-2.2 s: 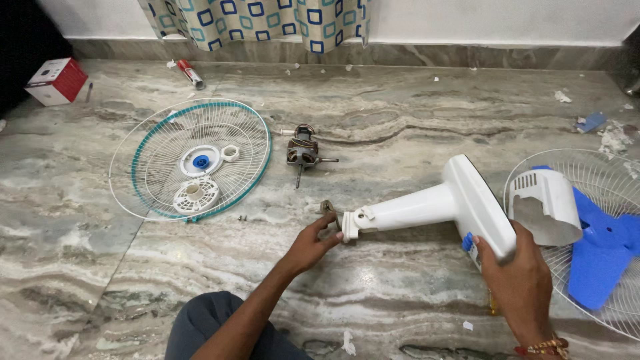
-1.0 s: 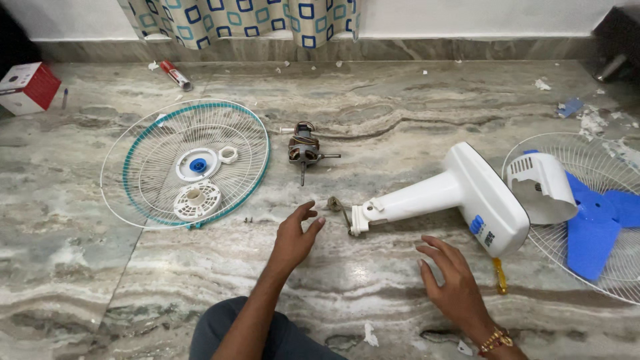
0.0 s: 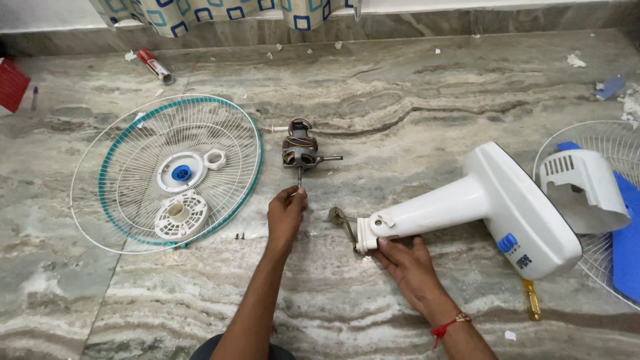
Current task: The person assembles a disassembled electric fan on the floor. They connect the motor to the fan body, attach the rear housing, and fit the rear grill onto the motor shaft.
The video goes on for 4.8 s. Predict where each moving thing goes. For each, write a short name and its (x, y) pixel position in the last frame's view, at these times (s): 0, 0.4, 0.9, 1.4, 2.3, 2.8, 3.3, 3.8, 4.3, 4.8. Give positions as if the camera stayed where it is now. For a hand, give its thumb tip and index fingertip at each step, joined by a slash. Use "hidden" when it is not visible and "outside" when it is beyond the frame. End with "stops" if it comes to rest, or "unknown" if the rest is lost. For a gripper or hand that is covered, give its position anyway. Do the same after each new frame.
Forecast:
white fan stand with base: (484, 199) (485, 201) (489, 191) (510, 195) (514, 191) (506, 191) stops
metal fan motor: (300, 150) (302, 151) (308, 164) (304, 193) (306, 202) (306, 202) (306, 203) (306, 204) (297, 228) (315, 250)
left hand: (302, 190)/(300, 188) (302, 192)/(305, 192) (301, 208)/(306, 209) (312, 244)/(317, 246) (276, 226)/(282, 232) (260, 206)/(268, 212) (300, 194)/(265, 184) (314, 203)/(265, 179) (304, 229)/(256, 200) (318, 243)/(269, 221)
right hand: (383, 241)/(395, 229) (378, 246)/(400, 226) (390, 248)/(412, 225) (407, 248)/(425, 226) (425, 242)/(423, 235) (429, 242)/(422, 240) (431, 238)/(419, 237) (440, 236)/(426, 239) (457, 252)/(445, 247) (452, 257)/(446, 253)

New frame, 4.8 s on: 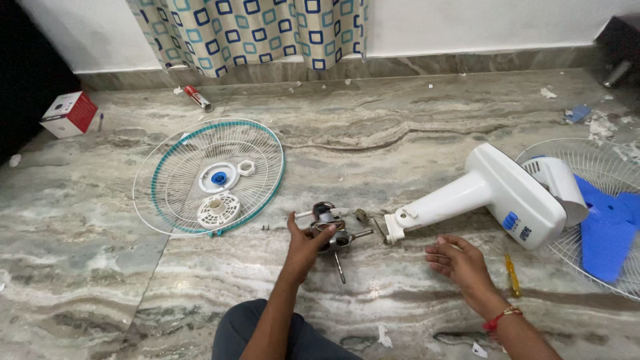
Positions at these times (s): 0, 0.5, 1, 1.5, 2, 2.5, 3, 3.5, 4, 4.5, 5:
metal fan motor: (329, 230) (333, 229) (337, 224) stops
left hand: (331, 228)/(291, 215) (338, 230)/(295, 212) (293, 199)/(283, 192) (339, 209)/(303, 195) (361, 240)/(310, 200) (360, 239)/(309, 202) (358, 237)/(308, 206) (354, 232)/(306, 205) (354, 237)/(306, 208) stops
right hand: (441, 241)/(438, 241) (443, 249)/(438, 249) (434, 242)/(435, 236) (431, 240)/(429, 244) (418, 234)/(428, 229) (421, 218)/(425, 215) (423, 216)/(433, 215) (426, 215)/(431, 214) (423, 217)/(429, 215) stops

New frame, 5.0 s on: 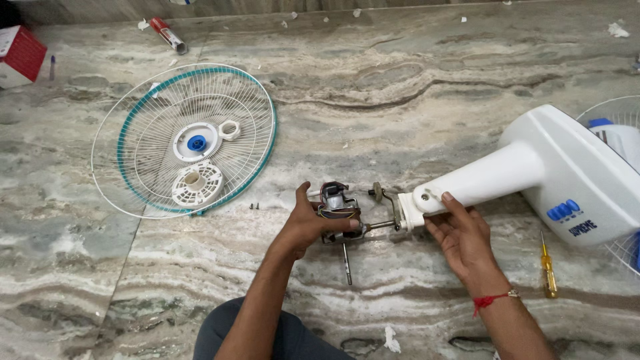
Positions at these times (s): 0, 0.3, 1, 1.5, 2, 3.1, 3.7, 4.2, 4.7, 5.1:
right hand: (446, 200)/(449, 198) (446, 198)/(447, 195) (443, 198)/(436, 197) (445, 197)/(440, 196) (443, 198)/(439, 197) (442, 197)/(440, 197) (442, 199)/(439, 197) (442, 198)/(437, 196) (441, 198)/(435, 198) (435, 201)/(433, 200)

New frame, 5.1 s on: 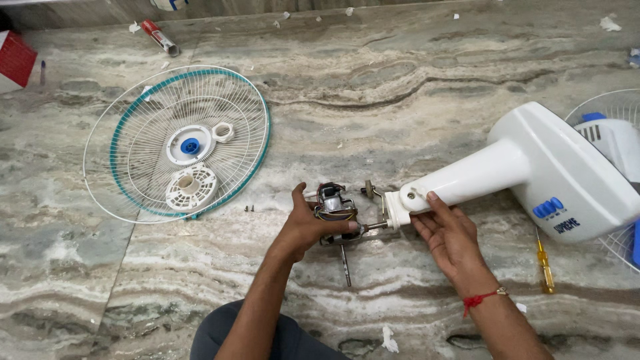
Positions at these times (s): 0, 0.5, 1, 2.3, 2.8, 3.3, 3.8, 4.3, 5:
white fan stand with base: (517, 162) (515, 161) (516, 162) (504, 158) (507, 158) (517, 167) (514, 165) (514, 165) (521, 172)
metal fan motor: (336, 212) (338, 211) (339, 212) (347, 215) (347, 212) (350, 203) (349, 206) (353, 212) (357, 212)
left hand: (353, 227)/(301, 185) (354, 226)/(303, 184) (358, 228)/(304, 185) (370, 228)/(315, 191) (370, 226)/(314, 185) (368, 216)/(317, 174) (358, 214)/(300, 171) (373, 272)/(327, 204) (372, 278)/(334, 207)
right hand: (431, 198)/(429, 198) (430, 199)/(425, 195) (429, 199)/(426, 197) (420, 200)/(417, 196) (422, 198)/(418, 194) (428, 198)/(426, 193) (451, 213)/(448, 212) (509, 227)/(494, 214) (580, 224)/(629, 185)

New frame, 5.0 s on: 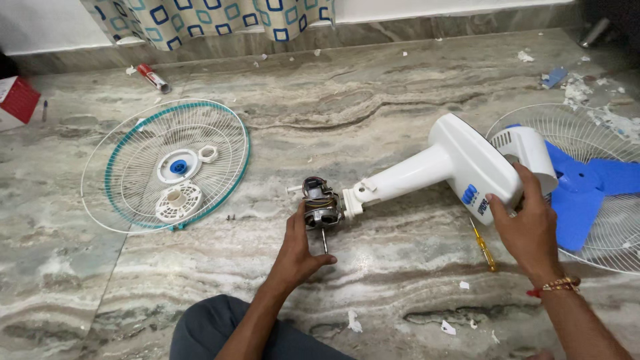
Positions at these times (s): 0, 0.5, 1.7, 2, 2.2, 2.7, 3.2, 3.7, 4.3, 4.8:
white fan stand with base: (446, 164) (456, 157) stops
metal fan motor: (320, 204) (327, 180) stops
left hand: (335, 260)/(301, 201) (335, 230)/(309, 178) (455, 267)/(449, 225) (441, 241)/(429, 218) (403, 221)/(423, 221) (466, 246)/(469, 224) (473, 247)/(447, 199) (456, 208)/(431, 185) (455, 191)/(432, 165) (438, 192)/(421, 170)
right hand: (488, 199)/(516, 165) (490, 195)/(525, 163) (449, 225)/(402, 225) (483, 218)/(446, 195) (416, 254)/(408, 215) (488, 207)/(462, 199) (508, 195)/(433, 205) (577, 168)/(562, 162) (556, 171)/(569, 165) (550, 170)/(559, 158)

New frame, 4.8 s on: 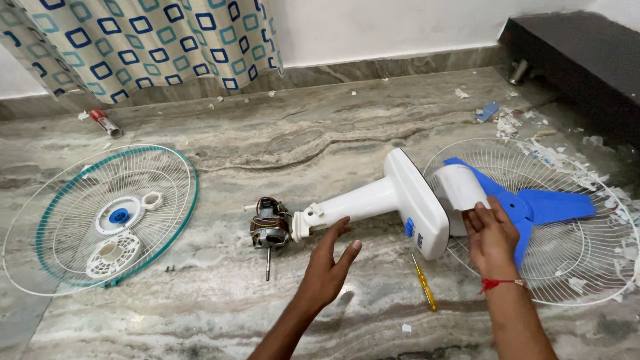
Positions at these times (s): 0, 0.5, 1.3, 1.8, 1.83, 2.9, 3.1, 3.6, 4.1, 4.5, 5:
white fan stand with base: (393, 195) (393, 195) (393, 195) (393, 195) (393, 195) (393, 195) (393, 195) (393, 195) (393, 195) (378, 183) (372, 180)
metal fan motor: (269, 225) (269, 225) (269, 225) (269, 225) (269, 225) (269, 225) (269, 225) (269, 225) (267, 225) (270, 230) (278, 251)
white vented motor housing: (459, 194) (486, 165) (390, 171) (283, 223) (280, 224) (197, 249) (196, 248) (185, 247) (183, 245) (178, 250) (148, 250)
left hand: (356, 244)/(345, 219) (341, 243)/(332, 218) (300, 225)/(304, 212) (259, 204)/(295, 218) (259, 205)/(293, 219) (174, 248)/(201, 233) (163, 251)/(196, 238) (148, 254)/(182, 232) (148, 254)/(179, 232) (139, 258)/(174, 233) (102, 255)/(146, 229)
right hand: (479, 208)/(488, 196) (500, 189)/(520, 172) (392, 225)/(389, 219) (320, 285)/(321, 281) (318, 285)/(318, 280) (353, 268)/(362, 262) (365, 266)/(374, 275) (290, 294)/(296, 284) (260, 257)/(259, 263) (269, 263)/(266, 271) (284, 284)/(288, 297)

